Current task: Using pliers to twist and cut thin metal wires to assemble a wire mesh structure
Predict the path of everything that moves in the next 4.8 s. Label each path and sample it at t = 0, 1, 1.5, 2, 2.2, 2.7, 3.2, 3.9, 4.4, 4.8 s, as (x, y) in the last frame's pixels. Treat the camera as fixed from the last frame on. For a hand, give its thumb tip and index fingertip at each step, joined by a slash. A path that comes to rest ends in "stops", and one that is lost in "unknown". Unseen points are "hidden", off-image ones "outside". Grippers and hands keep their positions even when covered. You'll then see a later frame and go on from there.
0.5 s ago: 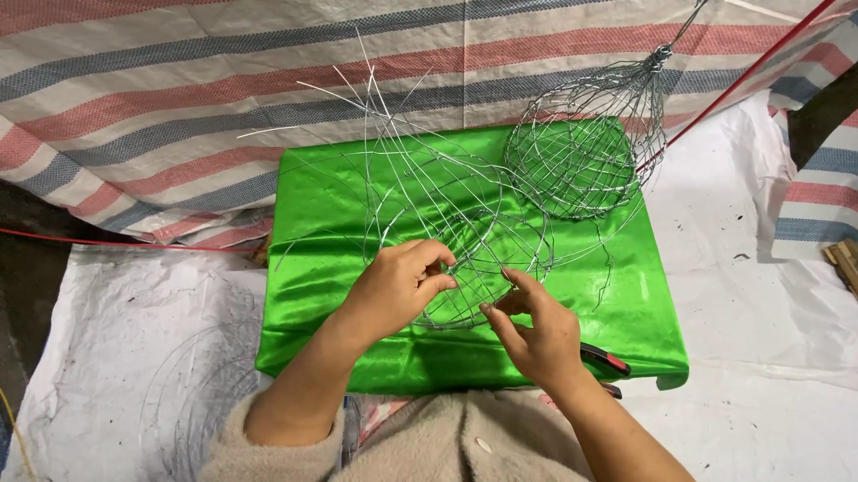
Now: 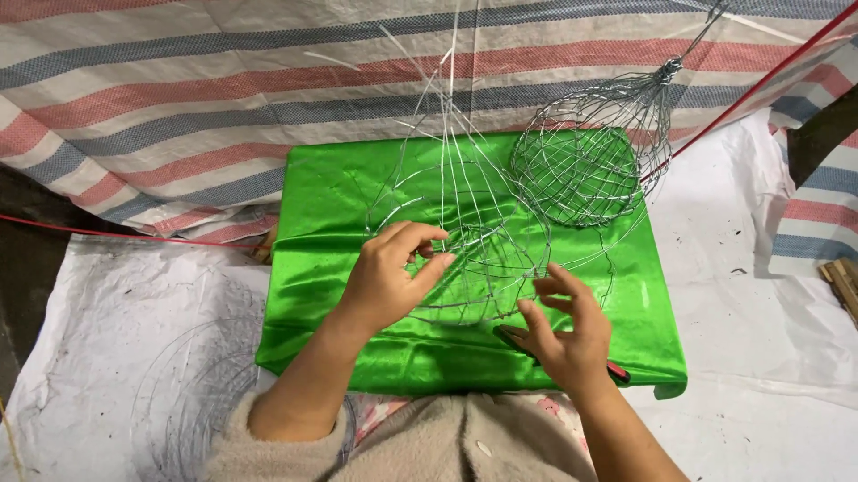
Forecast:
unfinished wire mesh basket with loose wire ends: (463, 244) (442, 249) (446, 243) (457, 245) (465, 247) (482, 251) (481, 257) (467, 234) (472, 251) (482, 261)
pliers with red and black handles: (563, 356) (563, 356) (563, 356) (563, 356) (563, 356) (563, 356) (563, 356) (555, 353) (561, 407) (565, 368)
left hand: (448, 258)/(447, 235) (377, 308)/(339, 281) (463, 319)/(443, 280) (466, 290)/(483, 270) (463, 297)/(477, 265) (478, 294)/(505, 258) (481, 289)/(515, 268) (452, 237)/(462, 216) (476, 286)/(480, 259) (483, 309)/(502, 278)
right hand: (522, 301)/(554, 262) (506, 257)/(498, 266) (520, 239)/(512, 242) (536, 252)/(527, 258) (546, 244)/(535, 252) (561, 225)/(553, 237) (552, 226)/(546, 234) (549, 376)/(562, 340) (550, 427)/(529, 431) (558, 391)/(551, 364)

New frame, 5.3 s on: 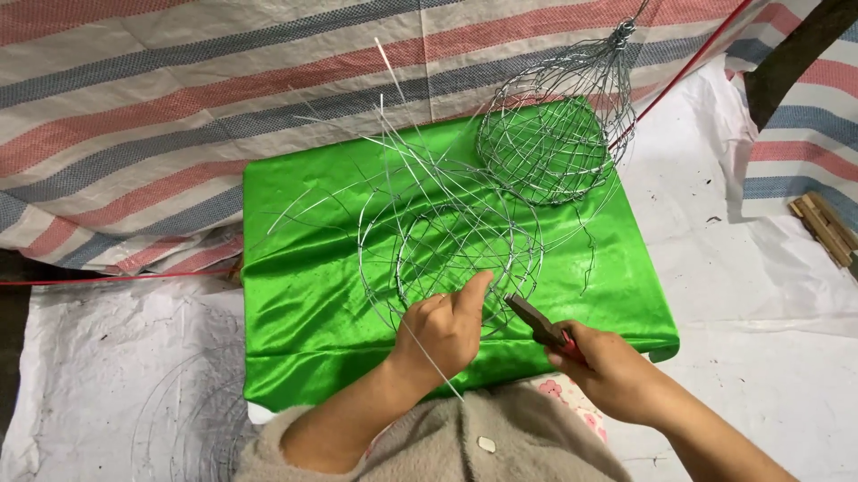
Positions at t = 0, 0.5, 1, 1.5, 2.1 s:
pliers with red and black handles: (558, 340) (513, 350) stops
left hand: (468, 300)/(480, 266) (488, 298)/(491, 260) (497, 297)/(501, 264) (501, 299)/(504, 264) (509, 295)/(506, 264)
right hand: (554, 359)/(558, 360) (501, 364)/(492, 353) (498, 357)/(485, 349) (494, 367)/(485, 347) (496, 371)/(489, 350)

